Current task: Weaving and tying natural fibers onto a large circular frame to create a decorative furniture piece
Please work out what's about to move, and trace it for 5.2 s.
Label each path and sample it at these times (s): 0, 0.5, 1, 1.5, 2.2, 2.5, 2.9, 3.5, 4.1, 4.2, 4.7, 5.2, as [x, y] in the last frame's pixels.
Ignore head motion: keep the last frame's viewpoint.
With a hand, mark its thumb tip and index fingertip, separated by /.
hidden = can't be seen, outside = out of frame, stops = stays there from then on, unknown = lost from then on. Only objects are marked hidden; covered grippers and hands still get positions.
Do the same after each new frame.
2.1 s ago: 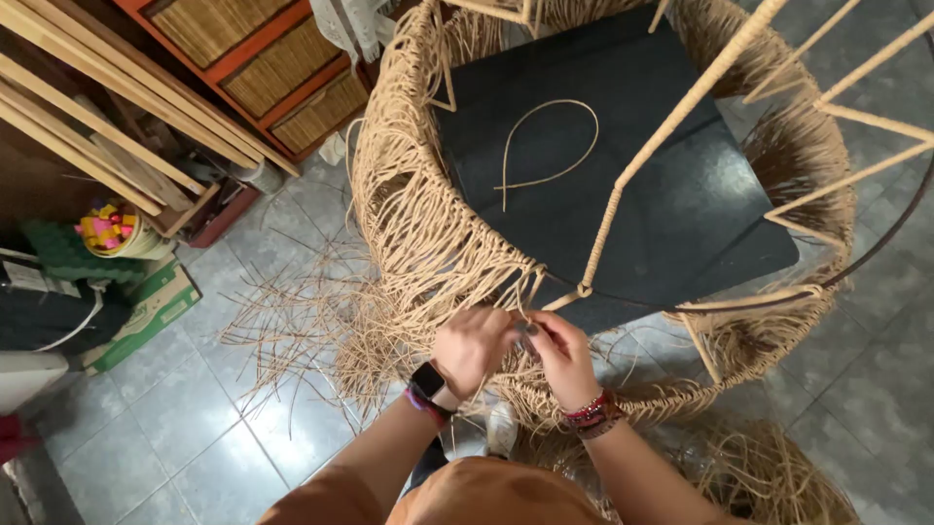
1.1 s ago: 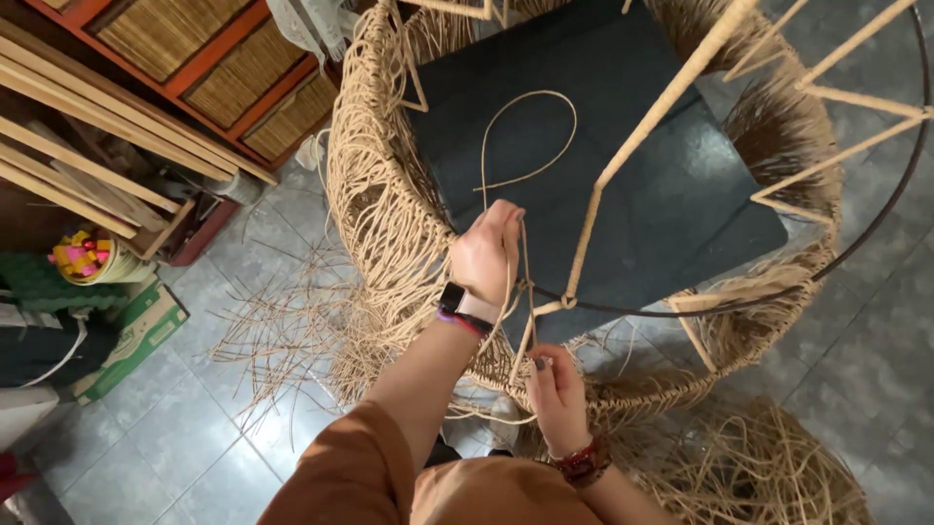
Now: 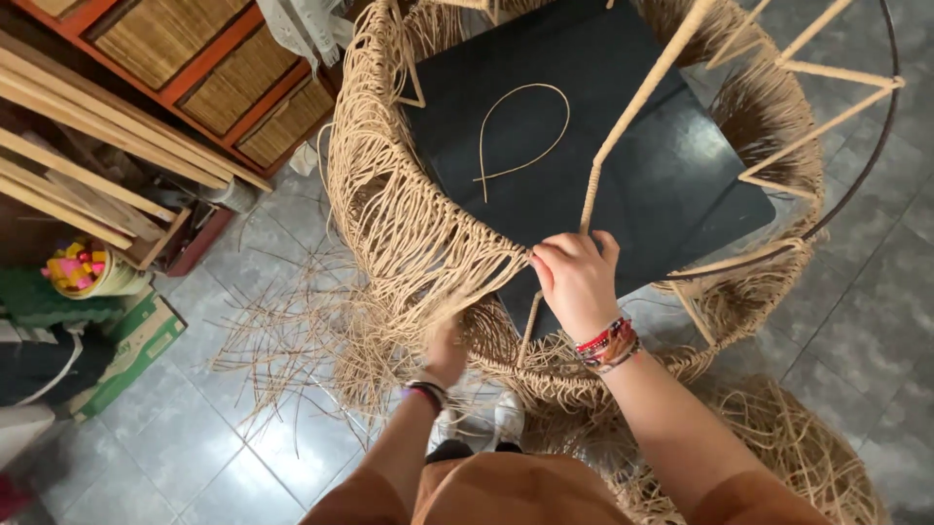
large circular frame with woven fibers: [576, 182] [558, 166] stops
left hand: [467, 337]/[462, 305] [472, 398]/[472, 379] outside outside outside outside outside outside outside outside outside outside
right hand: [530, 256]/[534, 252] [575, 442]/[582, 410] outside outside outside outside outside outside outside outside outside outside

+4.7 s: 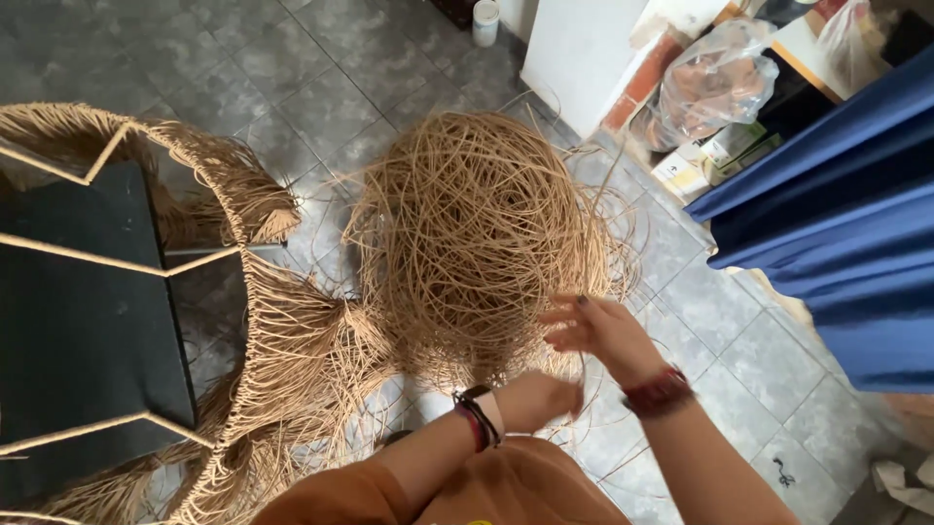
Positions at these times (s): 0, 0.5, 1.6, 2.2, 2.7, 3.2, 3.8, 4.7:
tan fiber strand: [584, 343] [573, 338] [529, 323] [494, 330] [469, 307] [418, 320] [234, 379] outside
left hand: [561, 398]/[566, 403] [527, 345]/[529, 343] [468, 314]/[489, 282] [471, 292]/[493, 277] [449, 349]/[469, 355] [412, 334]/[429, 351] [273, 394]/[288, 410] outside
right hand: [580, 300]/[551, 304] [570, 329]/[542, 341] [534, 328]/[534, 362] [499, 342]/[507, 376] [485, 256]/[467, 274] [426, 281]/[405, 291] [256, 402]/[237, 387] outside

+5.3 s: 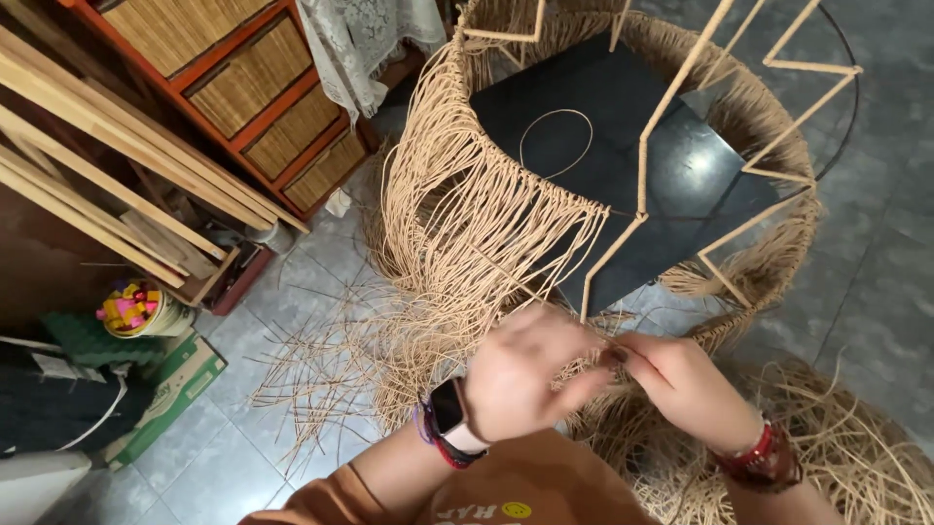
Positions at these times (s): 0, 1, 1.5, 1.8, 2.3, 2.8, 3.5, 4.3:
tan fiber strand: [607, 354] [534, 304] [532, 320] [548, 320] [551, 315] [568, 295] [626, 279] [623, 274]
left hand: [607, 366]/[590, 353] [451, 328]/[426, 307] [444, 344]/[447, 304] [479, 332]/[486, 331] [486, 329]/[479, 328] [510, 306]/[507, 311] [601, 285]/[604, 287] [604, 277]/[602, 279]
right hand: [622, 357]/[613, 373] [678, 363]/[674, 370] [671, 362]/[670, 370] [634, 350]/[633, 359] [633, 334]/[620, 325] [645, 293]/[628, 286] [668, 269]/[642, 269] [649, 275]/[645, 291]

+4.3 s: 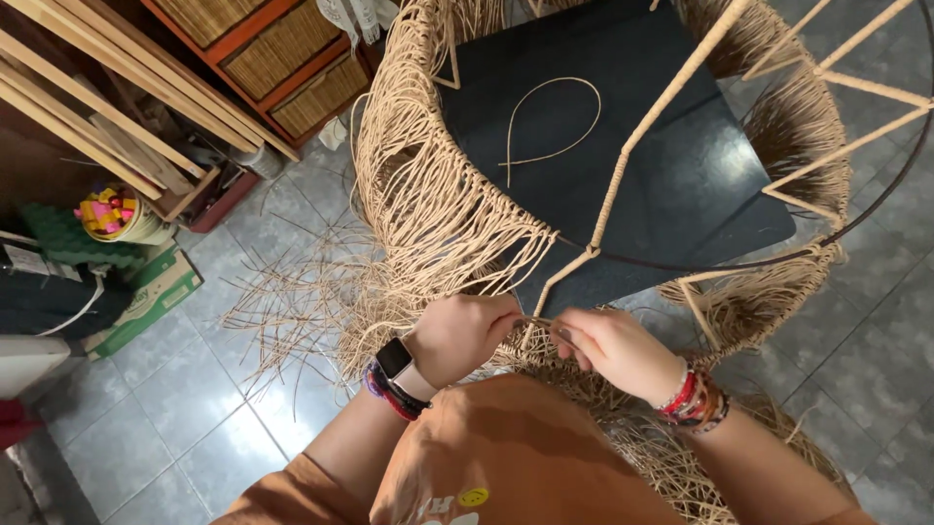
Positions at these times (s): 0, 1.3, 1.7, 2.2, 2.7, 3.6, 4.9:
tan fiber strand: [537, 321] [561, 253] [567, 274] [573, 254] [554, 267] [553, 286] [550, 265]
left hand: [513, 322]/[513, 320] [558, 262]/[551, 273] [547, 325]/[546, 324] [565, 263]/[565, 247] [544, 330]/[533, 333] [555, 388]/[546, 400] [545, 371]/[543, 380]
right hand: [565, 330]/[556, 346] [569, 236]/[571, 225] [566, 308]/[549, 301] [578, 285]/[576, 280] [556, 295]/[557, 295] [569, 293]/[559, 286] [567, 288]/[555, 282]

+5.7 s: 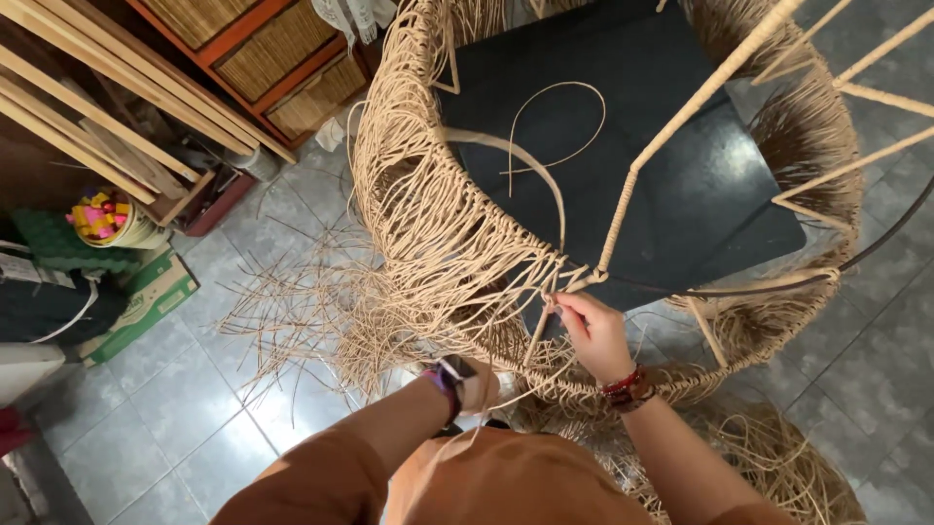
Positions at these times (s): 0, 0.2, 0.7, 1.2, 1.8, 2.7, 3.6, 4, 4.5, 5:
tan fiber strand: [555, 277] [553, 278] [549, 281] [539, 305] [542, 288] [565, 278] [553, 294] [540, 300] [514, 316] [522, 284]
left hand: [516, 386]/[524, 381] [538, 345]/[560, 336] [527, 314]/[546, 325] [484, 363]/[475, 358] [490, 306]/[531, 290] [543, 219]/[541, 256] [521, 267]/[552, 294] [539, 328]/[534, 351] [470, 358]/[482, 364] [537, 301]/[483, 256]
right hand: [561, 305]/[551, 299] [558, 305]/[549, 299] [555, 305]/[545, 297] [550, 304]/[541, 297] [539, 306]/[534, 317] [578, 306]/[560, 301] [548, 329]/[539, 344] [569, 265]/[577, 260] [551, 259]/[556, 252] [555, 255]/[555, 241]

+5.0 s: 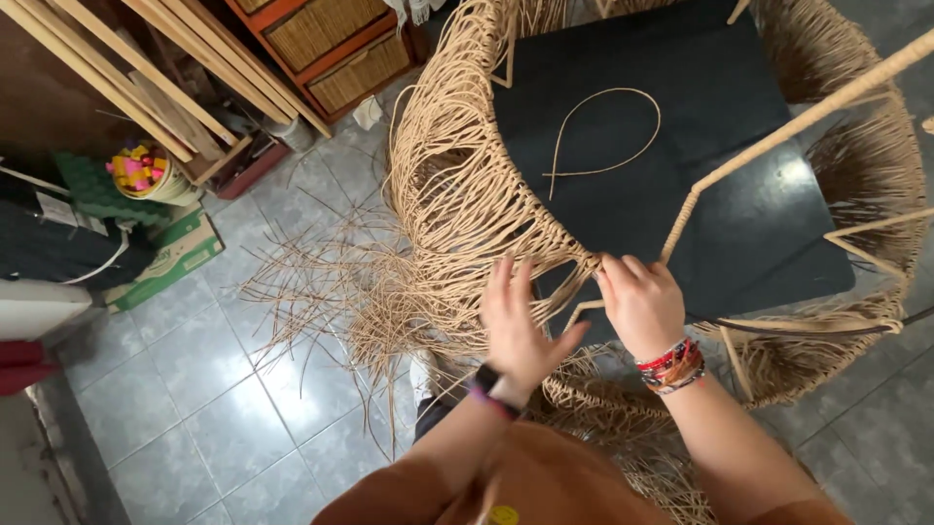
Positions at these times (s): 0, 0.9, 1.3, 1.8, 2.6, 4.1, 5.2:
large circular frame with woven fibers: [657, 193] [647, 185] [657, 181] [661, 180] [648, 148] [603, 109] [628, 131]
left hand: [574, 317]/[526, 266] [501, 273]/[471, 203] [563, 215]/[550, 213] [558, 262]/[547, 224] [475, 179]/[482, 173] [473, 142]/[466, 148] [486, 134]/[484, 129]
right hand: [598, 272]/[601, 258] [593, 270]/[594, 247] [598, 272]/[601, 260] [637, 299]/[625, 286] [551, 248]/[545, 223] [503, 198]/[516, 151] [575, 232]/[574, 218]

